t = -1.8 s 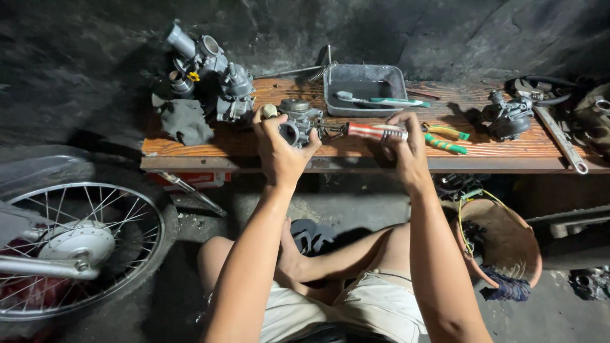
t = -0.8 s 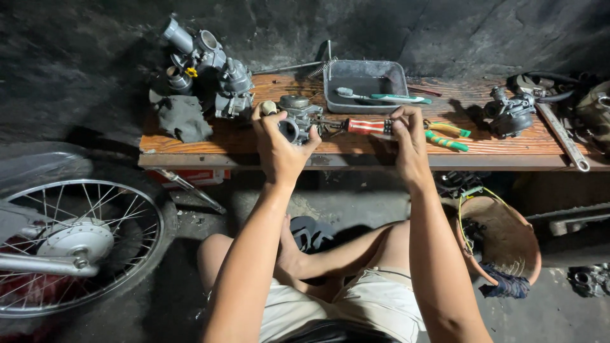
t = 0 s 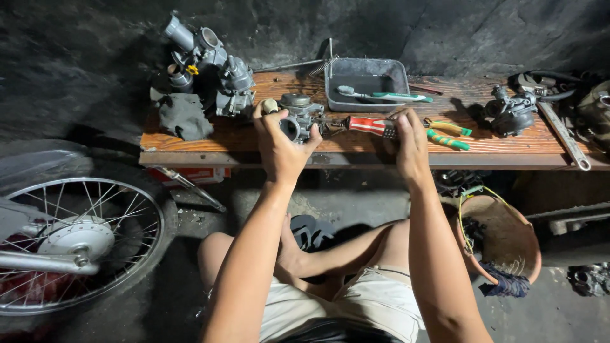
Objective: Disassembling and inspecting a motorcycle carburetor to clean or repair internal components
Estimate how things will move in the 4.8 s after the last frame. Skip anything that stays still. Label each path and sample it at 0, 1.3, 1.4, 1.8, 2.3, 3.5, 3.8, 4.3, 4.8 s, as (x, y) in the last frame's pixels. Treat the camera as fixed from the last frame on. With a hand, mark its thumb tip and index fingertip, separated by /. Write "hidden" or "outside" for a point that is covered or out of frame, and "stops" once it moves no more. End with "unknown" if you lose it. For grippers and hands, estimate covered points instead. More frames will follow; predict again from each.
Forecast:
screwdriver with stars-and-stripes handle: (368, 125) (368, 125) (368, 125) (369, 125) (393, 125) (382, 119) stops
left hand: (314, 127)/(285, 112) (315, 126)/(285, 112) (315, 126)/(284, 111) (315, 126)/(285, 110) (316, 125)/(285, 109) (295, 126)/(288, 111) stops
right hand: (406, 117)/(396, 123) (390, 136)/(395, 113) (393, 121)/(386, 121) (391, 123)/(385, 121) (416, 120)/(414, 124) (397, 127)/(398, 112) (355, 130)/(353, 123) (345, 122)/(348, 120) (345, 123)/(346, 120)

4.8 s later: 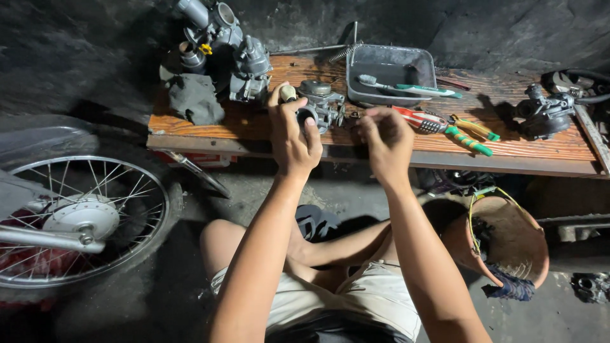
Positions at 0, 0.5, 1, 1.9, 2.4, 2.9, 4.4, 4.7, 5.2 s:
silver metal carburetor: (319, 106) (319, 106) (320, 106) (318, 105) (317, 105) (316, 104) (308, 95) stops
left hand: (308, 118)/(305, 102) (305, 117)/(304, 103) (307, 117)/(305, 102) (305, 117)/(304, 103) (307, 117)/(303, 99) (306, 113)/(301, 96) (306, 102)/(293, 76) stops
right hand: (365, 118)/(366, 114) (353, 135)/(353, 131) (347, 134)/(350, 128) (339, 126)/(341, 118) (330, 127)/(334, 119) (328, 123)/(332, 116) (330, 107)/(330, 97) (325, 104)/(329, 99) (327, 104)/(328, 101)

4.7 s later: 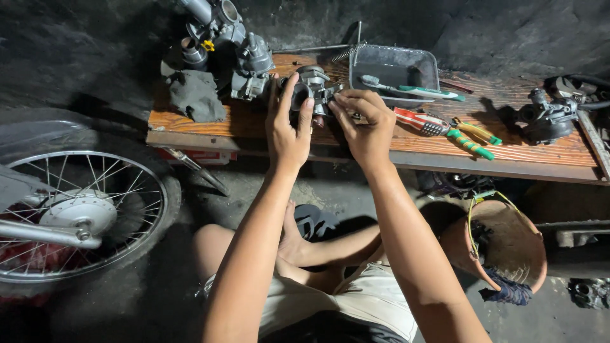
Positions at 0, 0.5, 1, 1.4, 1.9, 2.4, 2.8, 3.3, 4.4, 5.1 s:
screwdriver with stars-and-stripes handle: (411, 118) (411, 118) (411, 118) (411, 118) (411, 118) (411, 118) (411, 118) (412, 118) (388, 123) (382, 120)
left hand: (310, 100)/(296, 74) (309, 100)/(295, 73) (311, 100)/(296, 74) (312, 100)/(296, 75) (312, 100)/(297, 75) (311, 100)/(296, 76) (309, 99)/(295, 75) (310, 96)/(302, 73) (324, 114)/(303, 76) (324, 113)/(302, 76)
right hand: (330, 103)/(334, 99) (331, 104)/(333, 101) (328, 106)/(332, 104) (329, 105)/(333, 104) (329, 104)/(332, 101) (328, 105)/(333, 108) (336, 116)/(329, 101) (416, 126)/(426, 114) (400, 130)/(405, 118) (394, 126)/(397, 116)

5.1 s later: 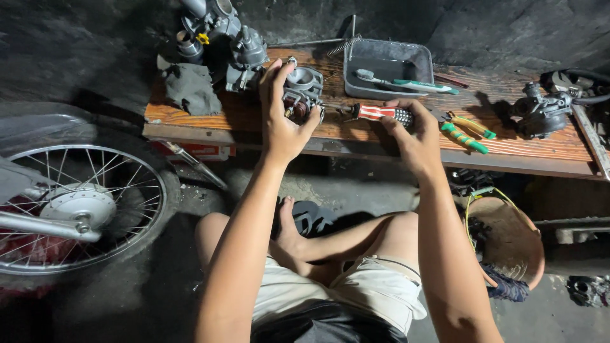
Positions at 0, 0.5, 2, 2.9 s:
right hand: (385, 118)/(389, 108) (384, 114)/(391, 104) (412, 105)/(395, 108) (391, 128)/(402, 111)

